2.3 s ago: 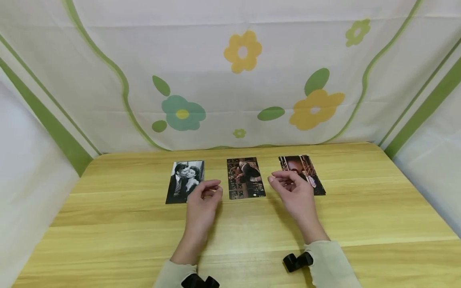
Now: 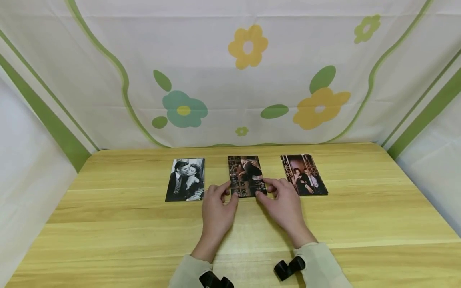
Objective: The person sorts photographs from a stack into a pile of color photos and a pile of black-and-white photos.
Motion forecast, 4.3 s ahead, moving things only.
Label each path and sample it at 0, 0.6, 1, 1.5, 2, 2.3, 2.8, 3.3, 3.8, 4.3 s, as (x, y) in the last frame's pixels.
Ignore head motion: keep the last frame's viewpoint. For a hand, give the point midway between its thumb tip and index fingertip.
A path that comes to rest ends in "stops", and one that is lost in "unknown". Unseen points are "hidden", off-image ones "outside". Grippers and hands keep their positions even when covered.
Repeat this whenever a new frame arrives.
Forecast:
color photo of an embracing couple: (246, 176) (245, 173) (244, 170) (243, 168) (243, 167) (243, 167) (242, 167) (252, 166) (307, 166) (304, 173)
left hand: (233, 190) (231, 187) (227, 183) (224, 182) (225, 181) (224, 182) (224, 181) (238, 180) (296, 177) (296, 184)
right hand: (260, 187) (261, 185) (261, 181) (260, 180) (260, 180) (260, 180) (261, 178) (272, 173) (330, 171) (326, 179)

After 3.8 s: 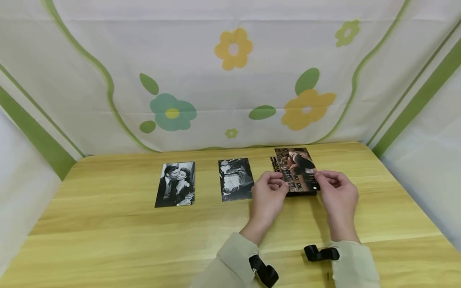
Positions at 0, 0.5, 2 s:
left hand: (286, 180) (286, 186) (209, 195)
right hand: (318, 173) (315, 180) (262, 182)

